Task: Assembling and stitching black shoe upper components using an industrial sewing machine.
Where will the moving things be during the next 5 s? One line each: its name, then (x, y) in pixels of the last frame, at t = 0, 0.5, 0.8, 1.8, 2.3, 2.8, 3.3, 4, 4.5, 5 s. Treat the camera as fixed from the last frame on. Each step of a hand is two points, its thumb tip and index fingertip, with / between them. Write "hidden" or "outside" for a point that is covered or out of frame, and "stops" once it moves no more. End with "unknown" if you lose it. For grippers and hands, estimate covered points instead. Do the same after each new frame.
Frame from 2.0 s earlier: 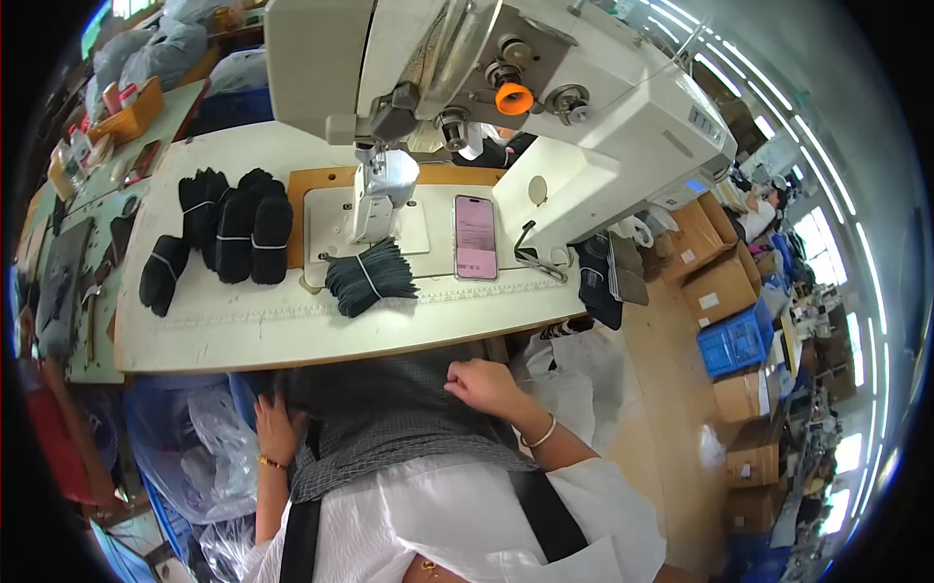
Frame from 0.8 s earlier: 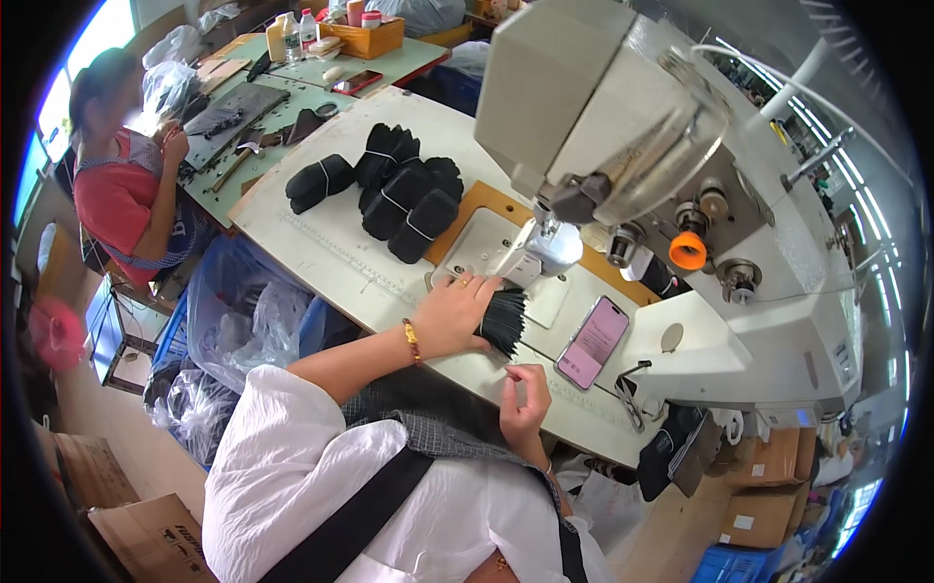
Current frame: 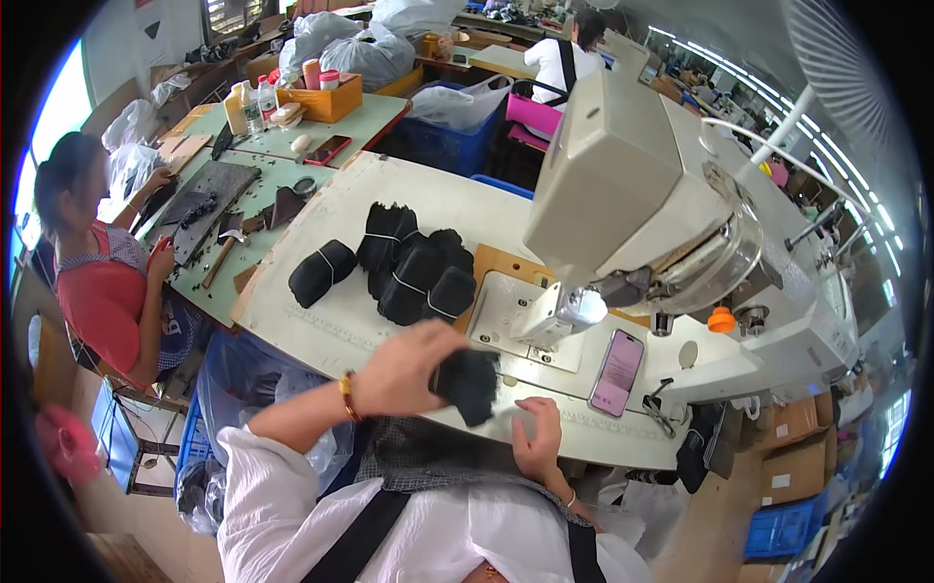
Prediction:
banded bundle of black fabric pieces: (458, 382) (427, 147) (496, 201) (484, 226) stops
stack of black fabric pieces: (323, 273) (323, 273) (323, 273) (325, 271) (334, 304) (507, 387) (502, 388) (492, 392) (489, 395) (485, 394)
thin white rubber band: (328, 265) (328, 265) (328, 265) (332, 268) (324, 307) (506, 387) (506, 386) (557, 413) (566, 414) (566, 414)
left hand: (449, 392)/(467, 347) (449, 157)/(414, 135) (494, 206)/(478, 181) (327, 252)/(305, 235) (336, 332)/(314, 287) (496, 414)/(508, 358) (489, 412)/(498, 366) (477, 418)/(494, 371) (479, 425)/(500, 361) (476, 422)/(499, 355)
right hand: (516, 420)/(521, 406) (510, 421)/(511, 407) (510, 420)/(512, 409) (495, 399)/(497, 378) (492, 427)/(493, 407) (521, 413)/(530, 401) (505, 402)/(518, 400) (570, 415)/(577, 411) (499, 399)/(522, 362) (474, 437)/(512, 361)

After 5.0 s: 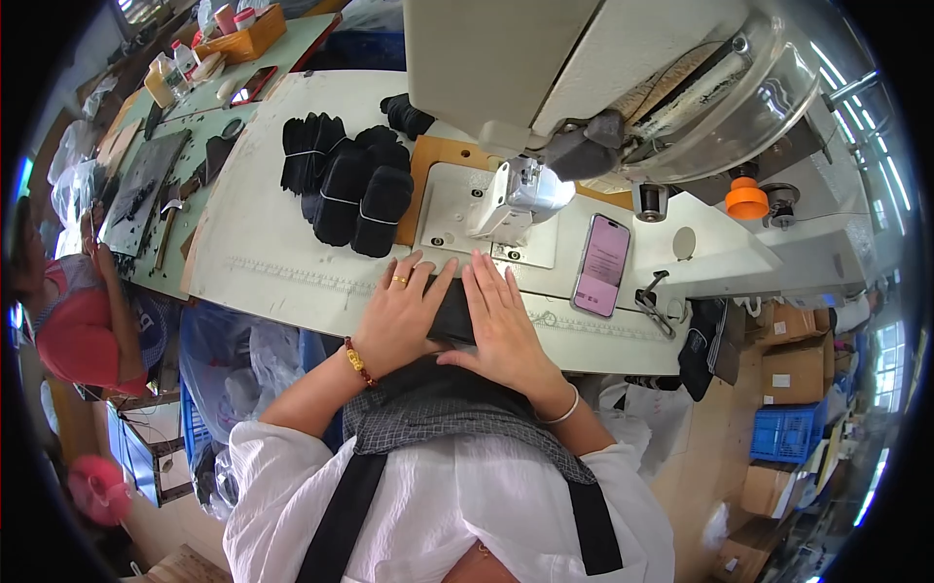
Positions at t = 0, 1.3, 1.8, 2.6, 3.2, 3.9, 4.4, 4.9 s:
left hand: (445, 341)/(454, 260) (444, 343)/(456, 270) (433, 344)/(467, 289) (433, 345)/(469, 295) (431, 345)/(460, 294) (438, 338)/(456, 268) (435, 338)/(449, 277) (432, 341)/(448, 262)
right hand: (444, 359)/(471, 265) (497, 300)/(497, 282) (488, 298)/(490, 289) (486, 294)/(490, 285) (473, 294)/(476, 286) (480, 290)/(463, 264) (452, 338)/(459, 273) (438, 355)/(460, 264)

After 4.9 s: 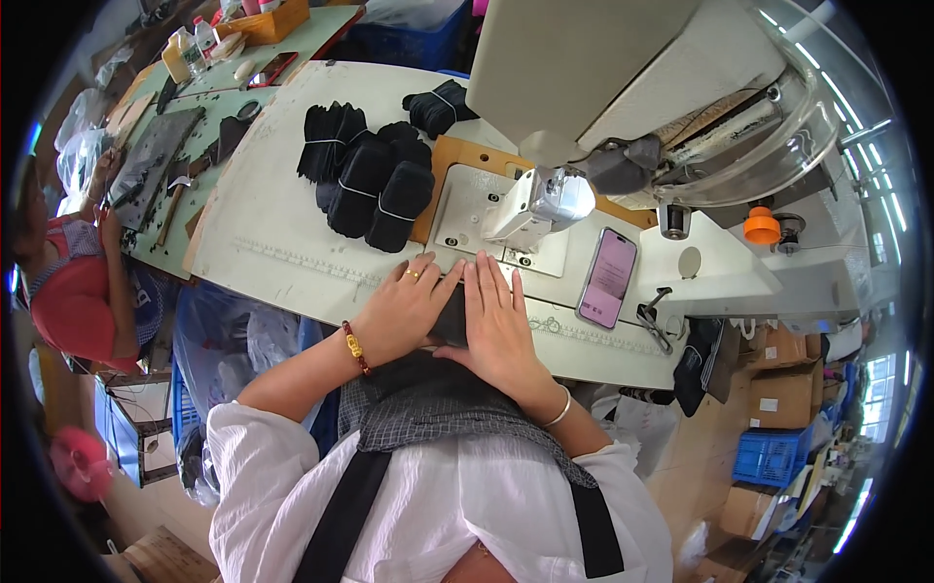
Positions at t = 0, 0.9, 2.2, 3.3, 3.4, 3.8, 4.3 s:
stack of black fabric pieces: (451, 315) (457, 278) (435, 344) stops
left hand: (437, 340)/(461, 263) (429, 324)/(432, 284) (419, 353)/(461, 336) (421, 343)/(459, 333) (417, 341)/(456, 332) (413, 341)/(459, 331) (422, 341)/(457, 333)
right hand: (443, 354)/(473, 265) (455, 313)/(481, 266) (468, 330)/(471, 301) (477, 327)/(485, 326) (480, 326)/(491, 328) (478, 330)/(495, 304) (472, 333)/(478, 326)

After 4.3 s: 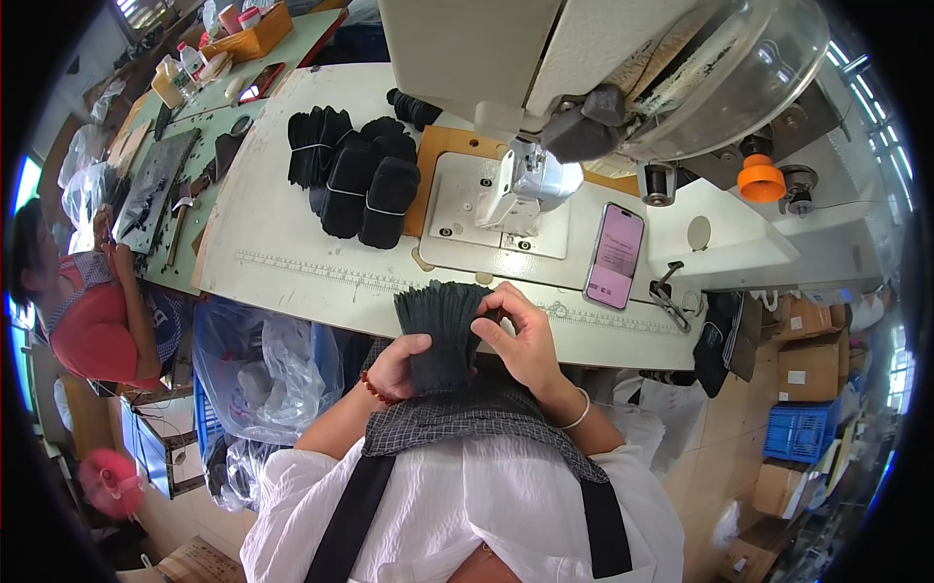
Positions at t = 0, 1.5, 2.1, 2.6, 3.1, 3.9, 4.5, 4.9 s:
right hand: (471, 324)/(477, 316) (467, 325)/(476, 309) (478, 322)/(483, 311) (463, 335)/(483, 317) (469, 332)/(485, 320) (462, 341)/(479, 321) (473, 331)/(480, 319) (462, 341)/(479, 321)

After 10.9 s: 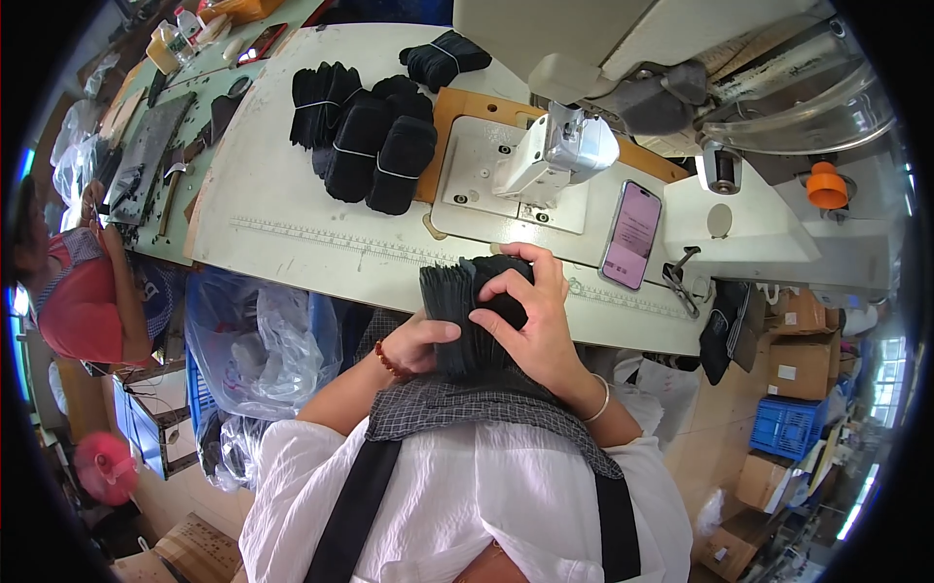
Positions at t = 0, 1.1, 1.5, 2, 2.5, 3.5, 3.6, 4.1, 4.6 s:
right hand: (475, 318)/(488, 298) (492, 316)/(498, 299) (486, 316)/(487, 296) (472, 322)/(488, 299) (472, 321)/(484, 301) (471, 325)/(488, 304) (473, 324)/(488, 305) (468, 330)/(488, 306) (464, 337)/(489, 308)

